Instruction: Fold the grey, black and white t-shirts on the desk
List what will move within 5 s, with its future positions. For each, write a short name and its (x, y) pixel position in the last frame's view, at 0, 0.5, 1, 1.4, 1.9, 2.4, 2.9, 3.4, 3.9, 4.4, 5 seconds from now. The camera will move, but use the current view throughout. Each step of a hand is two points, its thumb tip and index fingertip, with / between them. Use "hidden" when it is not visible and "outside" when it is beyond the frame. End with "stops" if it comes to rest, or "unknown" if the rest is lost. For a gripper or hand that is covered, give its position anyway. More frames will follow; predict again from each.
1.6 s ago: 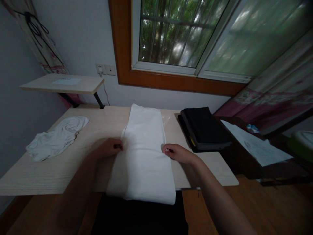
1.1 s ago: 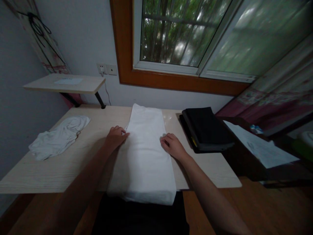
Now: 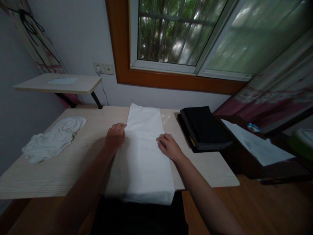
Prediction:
white t-shirt folded lengthwise: (142, 148) (142, 148) (142, 147) (141, 150) (138, 158) (137, 158) (137, 155) stops
left hand: (124, 131)/(127, 127) (130, 136)/(131, 128) (126, 133)/(126, 134) (124, 136)/(120, 141) (120, 157)/(111, 162) (133, 130)/(135, 125) (127, 121)/(127, 115) (127, 121)/(128, 115) (127, 121)/(127, 115) (122, 120)/(122, 114) (124, 121)/(121, 115)
right hand: (160, 143)/(157, 141) (160, 143)/(160, 145) (163, 140)/(161, 138) (162, 146)/(161, 148) (159, 167)/(163, 166) (145, 130)/(141, 124) (140, 131)/(141, 123) (135, 122)/(136, 116) (154, 119)/(156, 115) (157, 123)/(156, 118) (156, 127)/(154, 123)

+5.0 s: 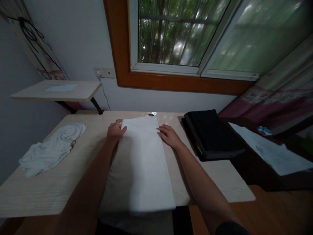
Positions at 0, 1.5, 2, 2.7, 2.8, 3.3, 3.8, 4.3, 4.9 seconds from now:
white t-shirt folded lengthwise: (139, 162) (134, 159) (137, 157) (142, 157) stops
left hand: (125, 127)/(122, 120) (116, 130)/(116, 124) (120, 129)/(119, 123) (122, 129)/(124, 125) (122, 129)/(123, 124) (127, 132)/(130, 128) (126, 131)/(129, 126) (127, 134)/(128, 126) (124, 133)/(124, 126)
right hand: (159, 133)/(157, 129) (152, 134)/(149, 134) (155, 131)/(152, 128) (154, 135)/(151, 129) (154, 134)/(152, 129) (136, 131)/(135, 124) (152, 121)/(153, 116) (157, 130)/(155, 124) (159, 136)/(156, 134)

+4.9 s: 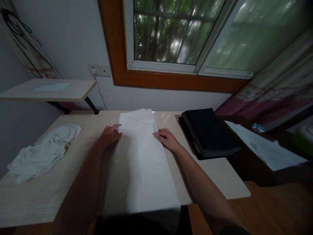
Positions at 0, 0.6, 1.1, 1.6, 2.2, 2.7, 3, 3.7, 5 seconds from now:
left hand: (121, 133)/(121, 126) (120, 128)/(121, 123) (125, 139)/(126, 129) (122, 137)/(127, 129) (124, 134)/(127, 128) (125, 146)/(125, 130) (125, 139)/(125, 126) (121, 132)/(121, 126) (130, 136)/(131, 127)
right hand: (157, 135)/(154, 134) (160, 131)/(157, 132) (162, 132)/(159, 132) (163, 132)/(160, 128) (163, 132)/(162, 126) (163, 139)/(160, 128) (163, 134)/(163, 125) (164, 134)/(163, 125) (161, 135)/(162, 127)

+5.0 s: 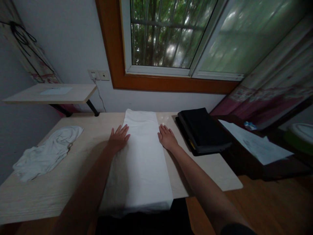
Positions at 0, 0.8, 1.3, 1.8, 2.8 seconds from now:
left hand: (129, 135)/(129, 128) (119, 158)/(123, 148) (120, 146)/(124, 139) (123, 134)/(125, 128) (129, 134)/(130, 127)
right hand: (159, 134)/(160, 127) (162, 151)/(159, 143) (160, 142)/(158, 136) (156, 129)/(156, 127) (154, 132)/(154, 125)

